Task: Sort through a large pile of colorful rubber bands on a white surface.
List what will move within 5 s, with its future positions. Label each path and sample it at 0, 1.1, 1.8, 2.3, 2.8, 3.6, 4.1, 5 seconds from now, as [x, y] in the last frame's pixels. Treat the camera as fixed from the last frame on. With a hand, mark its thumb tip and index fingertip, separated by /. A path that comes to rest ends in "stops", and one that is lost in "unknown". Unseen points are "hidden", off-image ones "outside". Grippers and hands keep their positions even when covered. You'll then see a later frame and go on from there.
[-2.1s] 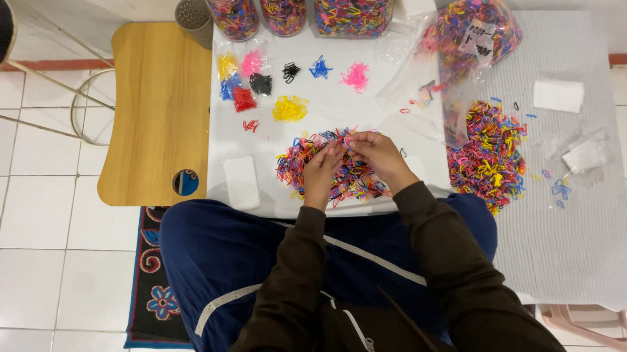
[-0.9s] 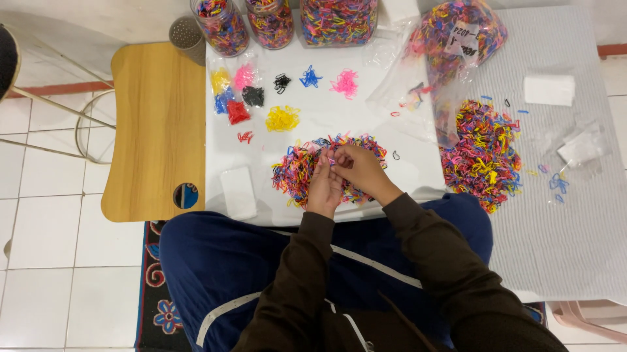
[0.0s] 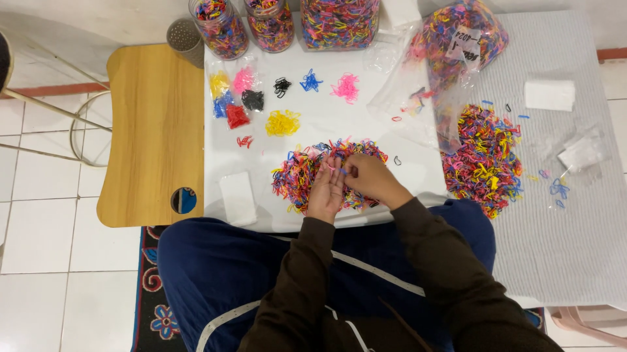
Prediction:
pink rubber band: [331, 168] [330, 99] hidden hidden hidden hidden hidden hidden
left hand: [325, 164]/[328, 156] [334, 101]/[330, 94] [344, 179]/[339, 169] [347, 195]/[339, 170] [341, 183]/[333, 167] [331, 198]/[317, 175] stops
right hand: [346, 178]/[348, 174] [373, 163]/[372, 154] [373, 165]/[372, 162] [359, 162]/[359, 159] [349, 163]/[349, 157] [345, 150]/[345, 148] [353, 146]/[351, 141] [355, 151]/[355, 150]

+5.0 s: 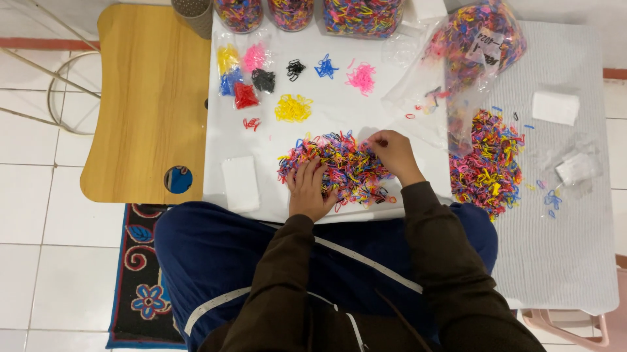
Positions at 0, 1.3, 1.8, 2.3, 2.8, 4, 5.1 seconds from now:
pink rubber band: [372, 143] [378, 132] [370, 132] [367, 136] [362, 138] [366, 144] [355, 156]
left hand: [336, 189]/[325, 167] [335, 189]/[325, 166] [335, 189]/[325, 167] [336, 189]/[325, 167] [336, 188]/[325, 167] [337, 189]/[326, 168] [343, 150]/[353, 148]
right hand: [368, 144]/[368, 142] [374, 134]/[365, 130] [373, 133]/[363, 131] [364, 136]/[362, 135] [360, 141]/[362, 139] [363, 145]/[364, 143] [362, 155]/[359, 151]

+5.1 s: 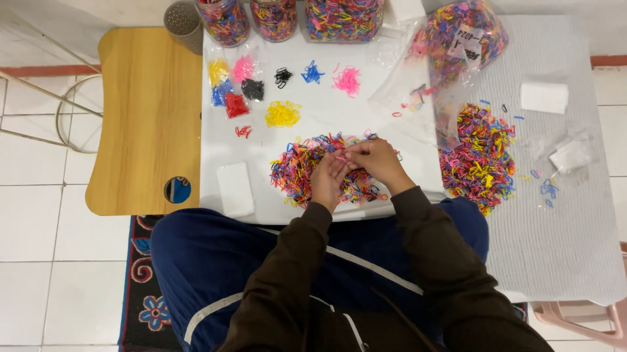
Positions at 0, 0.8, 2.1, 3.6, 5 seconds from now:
pink rubber band: [341, 157] [335, 83] hidden hidden hidden
left hand: [329, 153]/[340, 150] [320, 74]/[335, 76] [290, 168]/[277, 151] [307, 205]/[311, 181] [315, 209]/[322, 185]
right hand: [347, 156]/[344, 153] [386, 125]/[383, 123] [345, 160]/[348, 158] [348, 180]/[344, 174] [350, 171]/[349, 164]

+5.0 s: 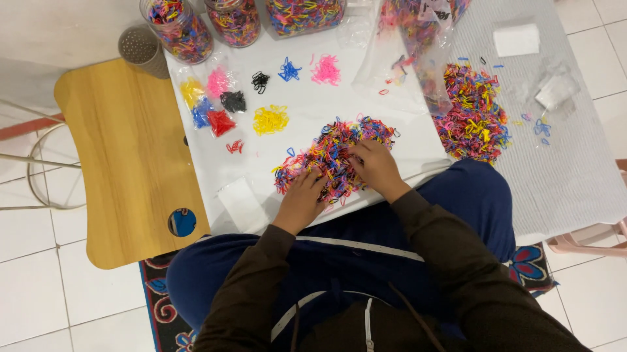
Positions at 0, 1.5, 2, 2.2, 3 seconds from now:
left hand: [326, 205]/[327, 179] [333, 171]/[320, 149] [312, 162]/[314, 152] [306, 160]/[312, 150] [321, 165]/[319, 160]
right hand: [350, 159]/[348, 152] [332, 162]/[331, 156] [334, 156]/[327, 150] [338, 155]/[326, 147] [322, 166]/[321, 158]

